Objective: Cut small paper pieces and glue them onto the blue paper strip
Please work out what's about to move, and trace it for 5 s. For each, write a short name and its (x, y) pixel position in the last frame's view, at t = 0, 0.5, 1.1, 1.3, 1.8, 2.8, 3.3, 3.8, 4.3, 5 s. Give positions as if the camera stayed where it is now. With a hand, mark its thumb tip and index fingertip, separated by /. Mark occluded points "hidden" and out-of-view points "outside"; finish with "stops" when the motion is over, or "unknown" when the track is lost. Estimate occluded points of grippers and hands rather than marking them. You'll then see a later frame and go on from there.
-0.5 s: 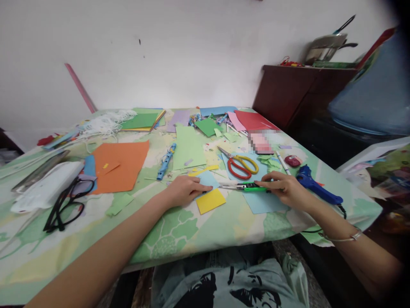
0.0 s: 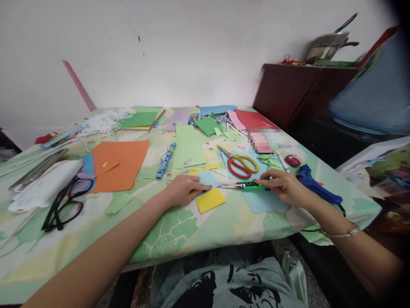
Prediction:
green utility knife: (248, 186) (248, 185) (245, 185) (246, 184) (246, 185) (243, 186) (241, 186) (239, 187) stops
right hand: (271, 185)/(253, 182) (270, 184)/(252, 181) (266, 184)/(250, 182) (266, 184)/(249, 182) (266, 183)/(248, 181) (264, 183)/(246, 182) (260, 183)/(244, 182) (259, 184)/(243, 183) stops

